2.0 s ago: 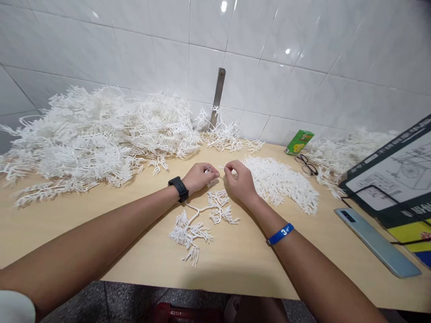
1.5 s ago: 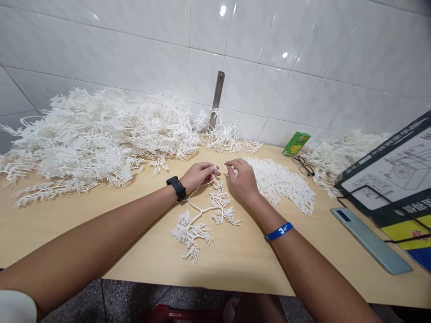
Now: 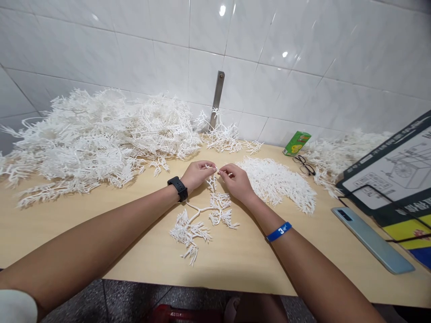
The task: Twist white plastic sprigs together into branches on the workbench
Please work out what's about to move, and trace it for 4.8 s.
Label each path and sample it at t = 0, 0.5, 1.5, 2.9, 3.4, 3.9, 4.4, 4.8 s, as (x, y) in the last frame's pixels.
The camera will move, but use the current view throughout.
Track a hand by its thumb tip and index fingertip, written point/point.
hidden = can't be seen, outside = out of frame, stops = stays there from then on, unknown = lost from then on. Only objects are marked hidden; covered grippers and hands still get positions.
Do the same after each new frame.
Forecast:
left hand: (218, 170)/(216, 170) (218, 168)/(216, 167) (221, 169)/(218, 168) (221, 166)/(224, 165) (217, 169)/(216, 169) (218, 170)/(217, 173) stops

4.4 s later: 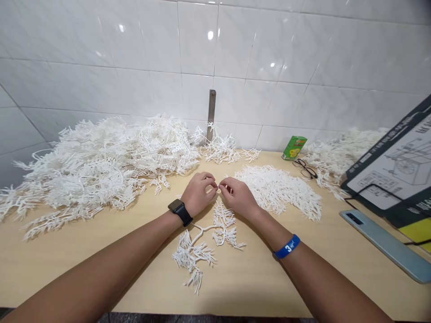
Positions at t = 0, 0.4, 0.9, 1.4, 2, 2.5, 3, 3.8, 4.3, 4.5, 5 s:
white plastic branch with sprigs: (205, 233) (205, 235) (203, 238) (203, 238) (203, 230) (215, 212) (206, 217) (205, 220) stops
small white plastic twig: hidden hidden hidden (205, 192) (197, 177) (204, 182) (186, 186) stops
left hand: (216, 188)/(217, 190) (216, 186)/(217, 188) (218, 184)/(219, 185) (208, 172)/(211, 174) (199, 165)/(203, 160) (203, 168)/(209, 164) (221, 191)/(225, 180) (216, 187)/(220, 188) (216, 184)/(220, 187) (214, 186)/(221, 185) (216, 186)/(216, 186)
right hand: (222, 186)/(219, 191) (221, 187)/(221, 195) (222, 187)/(220, 194) (254, 175)/(247, 176) (216, 204)/(214, 207) (227, 182)/(226, 182) (220, 186)/(220, 185) (222, 186)/(220, 187) (217, 188)/(217, 188) (217, 188)/(216, 188) (219, 185)/(218, 189)

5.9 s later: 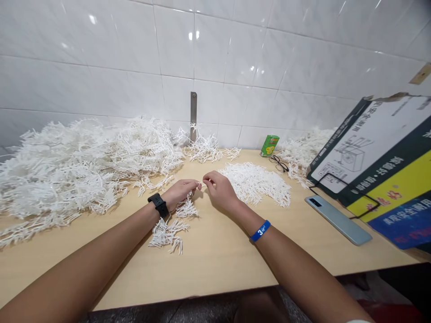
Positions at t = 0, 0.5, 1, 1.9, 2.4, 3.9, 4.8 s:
white plastic branch with sprigs: (175, 221) (178, 220) (178, 223) (180, 220) (179, 220) (179, 225) (186, 220)
left hand: (201, 185)/(200, 191) (196, 180)/(203, 182) (199, 177)/(204, 184) (200, 189)/(203, 190) (202, 187)/(200, 191) (204, 202)/(209, 189) (202, 188)/(205, 193)
right hand: (206, 181)/(202, 184) (210, 176)/(207, 177) (193, 195)/(189, 190) (203, 185)/(200, 188) (204, 184)/(201, 188) (200, 194)/(189, 195) (205, 182)/(204, 187)

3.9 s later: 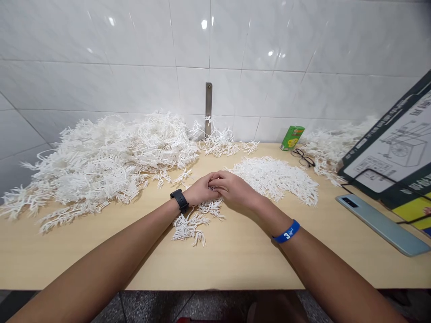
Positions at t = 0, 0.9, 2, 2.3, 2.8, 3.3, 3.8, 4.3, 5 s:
white plastic branch with sprigs: (197, 218) (203, 213) (207, 210) (207, 210) stops
left hand: (221, 196)/(226, 184) (219, 182)/(221, 187) (220, 178)/(221, 182) (218, 179)/(221, 184) (220, 181)/(221, 187) (218, 181)/(222, 179) (220, 185)/(222, 178) (222, 185)/(222, 185) (218, 179)/(219, 180)
right hand: (216, 188)/(206, 188) (222, 176)/(221, 181) (222, 176)/(221, 182) (222, 177)/(221, 184) (222, 179)/(220, 184) (239, 164)/(234, 167) (222, 175)/(217, 174) (217, 180)/(214, 181) (220, 179)/(222, 182)

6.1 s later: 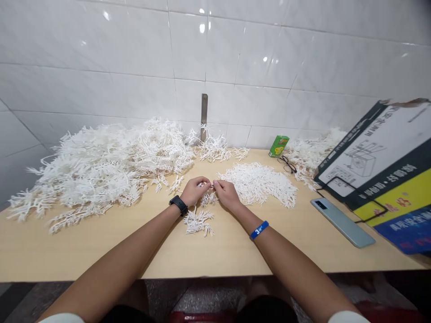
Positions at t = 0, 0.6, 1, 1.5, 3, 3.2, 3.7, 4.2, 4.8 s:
left hand: (211, 186)/(211, 188) (213, 185)/(212, 184) (211, 182)/(209, 182) (213, 183)/(211, 184) (214, 186)/(216, 181) (215, 191)/(217, 181) (213, 187)/(217, 183) (209, 180)/(213, 186) (204, 175)/(210, 174)

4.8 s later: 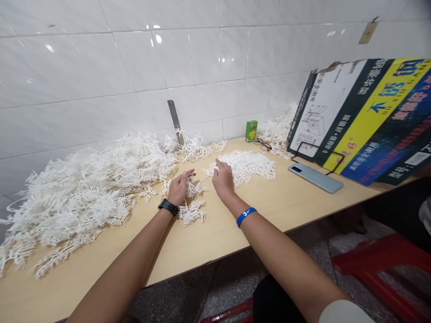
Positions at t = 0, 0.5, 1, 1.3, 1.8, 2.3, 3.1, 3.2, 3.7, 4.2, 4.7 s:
left hand: (187, 172)/(194, 170) (191, 172)/(199, 169) (198, 177)/(203, 175) (195, 176)/(201, 172) (197, 177)/(203, 175) unknown
right hand: (215, 169)/(212, 161) (196, 177)/(194, 181) (198, 178)/(195, 181) (195, 182)/(197, 186) (196, 184)/(202, 188) (196, 186)/(200, 192) (194, 179)/(196, 184) (195, 180)/(195, 184) (202, 178)/(202, 181) (196, 178)/(197, 180) (198, 185)/(200, 186)

